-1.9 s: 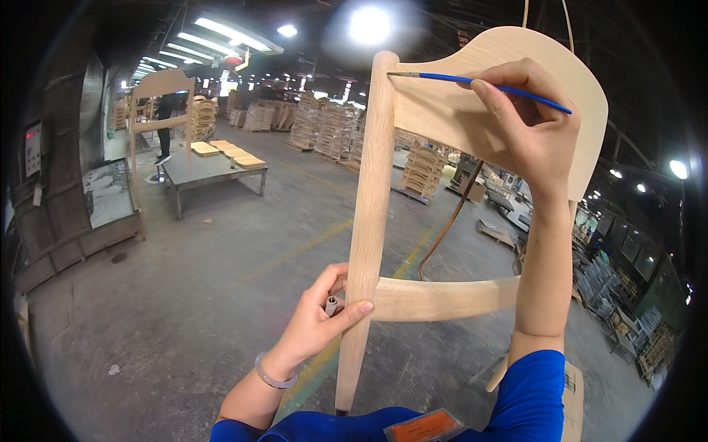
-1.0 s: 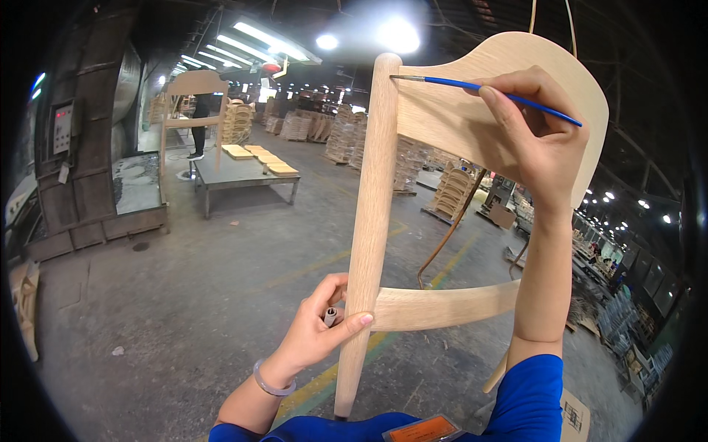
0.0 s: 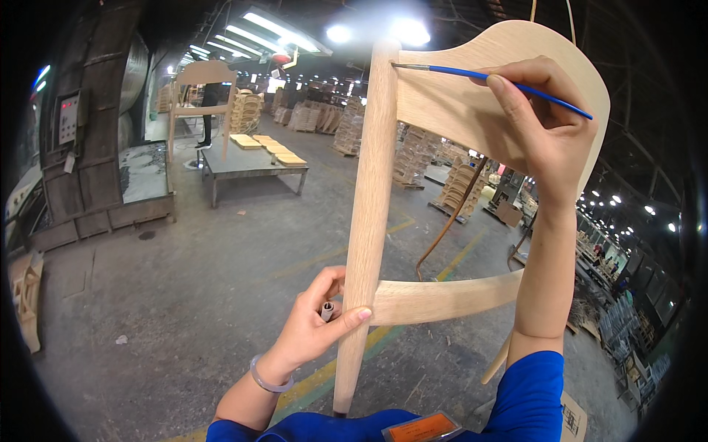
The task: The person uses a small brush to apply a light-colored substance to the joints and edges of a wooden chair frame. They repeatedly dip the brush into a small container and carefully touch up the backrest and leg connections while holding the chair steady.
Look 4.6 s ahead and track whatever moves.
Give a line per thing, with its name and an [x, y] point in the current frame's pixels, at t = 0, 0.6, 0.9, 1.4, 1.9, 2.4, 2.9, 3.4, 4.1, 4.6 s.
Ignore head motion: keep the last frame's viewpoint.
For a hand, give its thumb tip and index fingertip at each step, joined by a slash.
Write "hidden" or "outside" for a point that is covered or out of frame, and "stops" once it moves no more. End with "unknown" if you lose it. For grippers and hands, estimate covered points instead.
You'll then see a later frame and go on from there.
blue paintbrush: [492, 78] [474, 68] [469, 65] [458, 66] [450, 65] [447, 63] [432, 64] [427, 63] [424, 77] [447, 89]
wooden chair back frame: [469, 115] [455, 109] [452, 106] [442, 102] [430, 99] [421, 95] [397, 93] [390, 91] [389, 100] [374, 95]
small gray marker pen: [327, 311] [314, 309] [313, 308] [309, 301] [308, 297] [304, 300] [295, 303] [290, 303] [295, 303] [274, 267]
left hand: [369, 309]/[359, 274] [356, 307]/[346, 272] [354, 304]/[343, 269] [349, 296]/[339, 264] [348, 291]/[336, 259] [344, 290]/[327, 258] [335, 289]/[312, 259] [330, 289]/[307, 259] [334, 289]/[312, 261] [304, 257]/[290, 235]
right hand: [495, 79]/[495, 78] [480, 69]/[478, 65] [473, 68]/[474, 64] [461, 68]/[460, 63] [453, 66]/[453, 64] [453, 65]/[454, 61] [435, 65]/[436, 62] [430, 64]/[430, 63] [427, 77]/[428, 74] [473, 120]/[467, 108]

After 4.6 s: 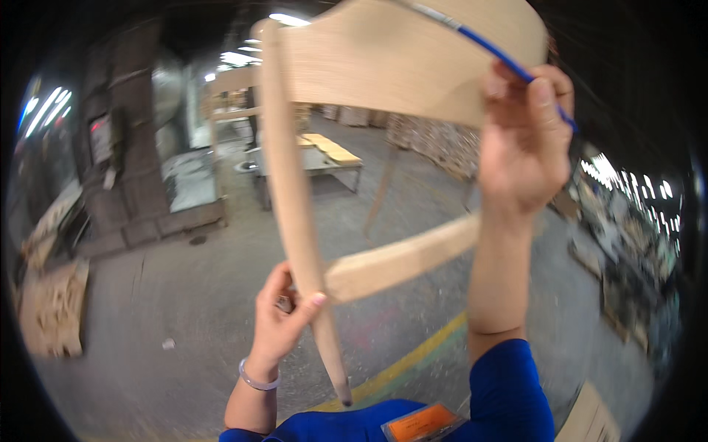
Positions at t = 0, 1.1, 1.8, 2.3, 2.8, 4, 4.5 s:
blue paintbrush: [492, 50] outside hidden hidden hidden hidden hidden
wooden chair back frame: [398, 77] [470, 324] stops
small gray marker pen: [285, 304] hidden hidden outside hidden hidden hidden
left hand: [322, 293]/[308, 264] [250, 243]/[251, 231] outside outside outside outside outside
right hand: [541, 99]/[529, 79] outside unknown

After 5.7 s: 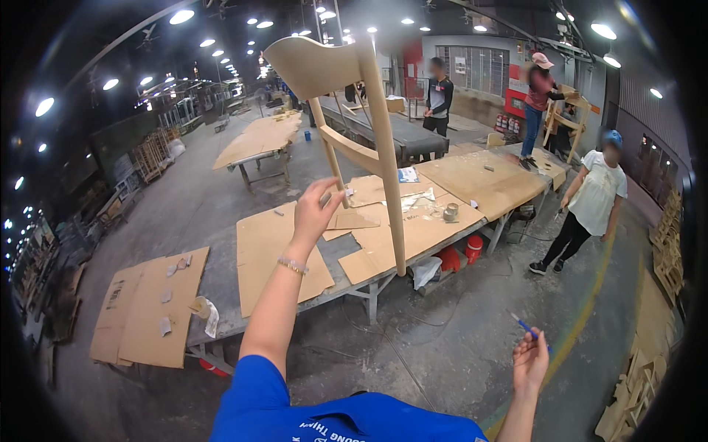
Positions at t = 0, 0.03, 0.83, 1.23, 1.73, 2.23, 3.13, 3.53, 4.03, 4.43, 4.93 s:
blue paintbrush: [531, 331] [532, 324] [471, 97] [439, 78] [420, 77] [404, 79] [394, 77] [389, 77] [384, 76] [376, 76] [370, 76]
wooden chair back frame: [323, 73] [323, 73] [342, 68] [332, 65] [312, 67] [298, 71] [290, 71] [286, 72] [282, 73] [273, 75] [266, 76]
small gray marker pen: hidden hidden [385, 140] [373, 137] [349, 140] [335, 144] [331, 142] [327, 143] [323, 143] [316, 145] [310, 148]
left hand: [341, 199]/[334, 187] [345, 189]/[337, 172] [394, 146]/[380, 137] [386, 143]/[366, 135] [364, 144]/[345, 139] [350, 149]/[332, 143] [347, 146]/[328, 141] [343, 146]/[324, 141] [338, 148]/[320, 143] [332, 149]/[314, 145] [326, 150]/[307, 147]
right hand: [541, 335]/[532, 333] [546, 326]/[537, 323] [484, 104]/[477, 97] [442, 83]/[443, 77] [424, 81]/[421, 73] [406, 80]/[403, 74] [390, 73]/[390, 68] [385, 73]/[385, 68] [379, 72]/[379, 68] [373, 73]/[371, 68] [366, 73]/[366, 68]

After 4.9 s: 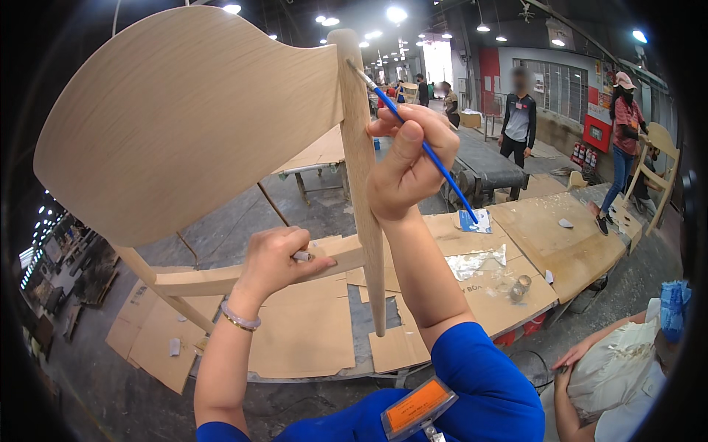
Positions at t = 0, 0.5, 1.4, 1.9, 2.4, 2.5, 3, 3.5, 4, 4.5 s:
blue paintbrush: [417, 136] [401, 142] [367, 149] [355, 155] [343, 159] [338, 160] [299, 244] [368, 350] [369, 412] outside
wooden chair back frame: [204, 135] [192, 142] [177, 151] [170, 155] [162, 159] [160, 161] [143, 164] [189, 133] [190, 136] [182, 147]
small gray marker pen: [302, 256] [290, 262] [274, 268] [266, 270] [261, 275] [258, 276] [238, 272] [236, 239] [239, 226] hidden
left hand: [331, 262]/[296, 256] [319, 269]/[284, 262] [303, 273]/[269, 268] [294, 276]/[260, 271] [287, 280]/[254, 275] [285, 280]/[251, 276] [267, 279]/[233, 271] [255, 239]/[230, 238] [256, 223]/[234, 225] [233, 247]/[219, 236]
right hand: [405, 126]/[408, 111] [387, 132]/[390, 115] [351, 141]/[357, 123] [341, 148]/[344, 129] [327, 149]/[333, 129] [322, 150]/[329, 130] [268, 190]/[266, 172] [360, 339]/[361, 330] [359, 403]/[362, 397] outside

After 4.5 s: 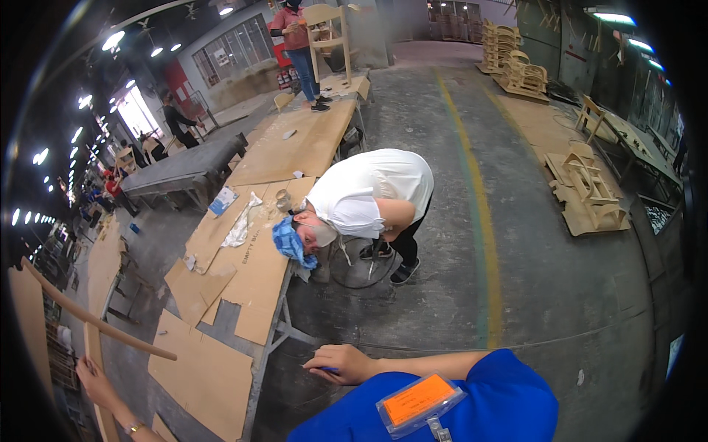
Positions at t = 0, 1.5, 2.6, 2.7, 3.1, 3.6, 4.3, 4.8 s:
blue paintbrush: [326, 368] outside [272, 388] [250, 389] [161, 427] outside hidden hidden
right hand: [312, 373]/[311, 369] outside [269, 391]/[264, 388] [246, 392]/[241, 389] [157, 432]/[152, 429] [269, 347]/[268, 325] unknown

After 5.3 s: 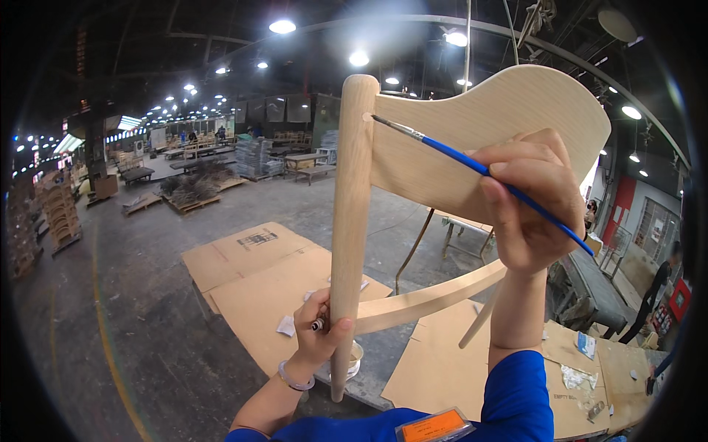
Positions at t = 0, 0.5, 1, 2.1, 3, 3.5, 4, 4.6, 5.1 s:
blue paintbrush: [487, 171] [460, 167] [440, 157] [418, 152] [384, 140] [364, 140] [349, 139] [331, 137] [313, 136]
wooden chair back frame: [465, 177] [450, 178] [439, 173] [412, 168] [384, 161] [369, 160] [357, 159] [344, 157] [331, 155]
small gray marker pen: [317, 325] [310, 321] [300, 317] [287, 320] [268, 319] [258, 315] [251, 311] [242, 308] [235, 307]
left hand: [350, 319]/[338, 291] [343, 316]/[332, 288] [333, 313]/[323, 286] [318, 314]/[308, 286] [300, 310]/[288, 283] [290, 309]/[280, 282] [282, 305]/[272, 280] [272, 301]/[262, 276] [263, 300]/[255, 275]
right hand: [481, 175]/[492, 169] [451, 169]/[464, 167] [431, 164]/[442, 158] [414, 153]/[424, 152] [379, 144]/[380, 141] [360, 143]/[361, 143] [346, 141]/[345, 138] [328, 137]/[327, 136] [311, 136]/[309, 135]

